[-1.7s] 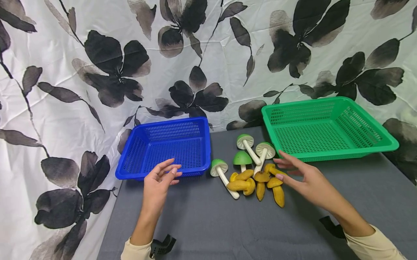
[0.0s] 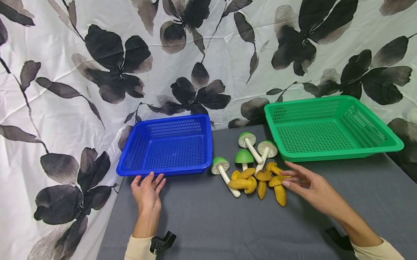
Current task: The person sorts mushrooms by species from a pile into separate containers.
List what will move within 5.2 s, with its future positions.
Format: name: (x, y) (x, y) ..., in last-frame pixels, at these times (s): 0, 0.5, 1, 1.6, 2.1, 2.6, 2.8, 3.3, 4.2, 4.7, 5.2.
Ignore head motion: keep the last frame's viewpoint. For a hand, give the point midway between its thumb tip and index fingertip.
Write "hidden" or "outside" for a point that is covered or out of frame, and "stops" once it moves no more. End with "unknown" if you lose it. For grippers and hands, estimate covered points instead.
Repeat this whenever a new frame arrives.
yellow toy mushroom: (279, 191) (279, 191) (279, 191) (279, 191) (275, 191) (275, 192) (276, 192) (277, 191) (271, 170) (255, 154) (234, 142)
right hand: (289, 172) (290, 180) (291, 181) (286, 182) (281, 182) (279, 184) (281, 183) (282, 181) (278, 159) (261, 145) (241, 134)

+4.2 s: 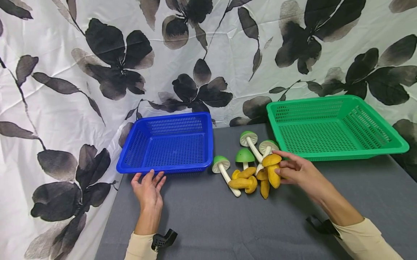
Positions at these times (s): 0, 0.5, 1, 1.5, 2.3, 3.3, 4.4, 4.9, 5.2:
yellow toy mushroom: (273, 170) (257, 154) (237, 141) (219, 134) (197, 126) (186, 123) (175, 143) stops
right hand: (280, 160) (264, 145) (243, 133) (225, 125) (203, 118) (192, 117) (198, 116) (211, 119) (219, 122)

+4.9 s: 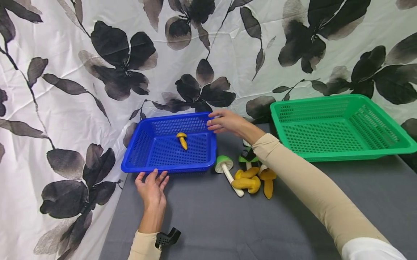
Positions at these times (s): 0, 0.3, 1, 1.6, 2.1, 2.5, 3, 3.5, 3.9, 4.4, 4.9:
right hand: (214, 118) (222, 122) (238, 136) (248, 147) (252, 158) (255, 167) (261, 176) (256, 181) (254, 185) stops

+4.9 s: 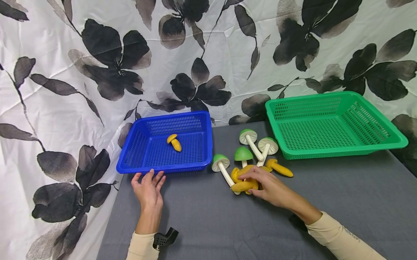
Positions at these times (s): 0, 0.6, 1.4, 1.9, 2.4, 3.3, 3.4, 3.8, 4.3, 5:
yellow toy mushroom: (245, 186) (243, 189) (246, 185) (250, 180) (248, 180) (247, 173) (247, 171) (245, 162) (240, 151) (219, 138)
right hand: (249, 186) (250, 189) (251, 182) (251, 176) (249, 172) (250, 163) (250, 162) (249, 153) (245, 142) (224, 129)

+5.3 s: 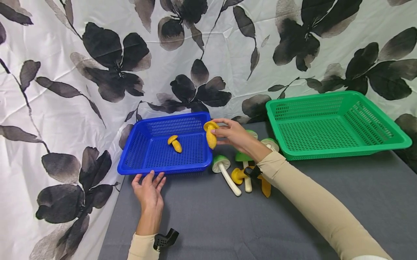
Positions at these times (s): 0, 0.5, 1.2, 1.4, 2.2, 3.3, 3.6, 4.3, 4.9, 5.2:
yellow toy mushroom: (211, 134) (202, 130) (193, 139) stops
right hand: (216, 126) (207, 122) (199, 118) (201, 120) (221, 124) (243, 147) (246, 154) (252, 157) (250, 166) (248, 168)

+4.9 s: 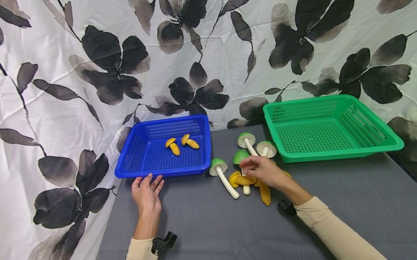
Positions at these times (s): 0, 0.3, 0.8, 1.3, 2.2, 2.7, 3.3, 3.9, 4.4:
yellow toy mushroom: (242, 180) (242, 181) (240, 184) (240, 184) (244, 186) (243, 183) (243, 179) (240, 173) (239, 171)
right hand: (247, 170) (245, 173) (243, 177) (240, 179) (243, 181) (244, 177) (244, 170) (244, 165) (245, 164)

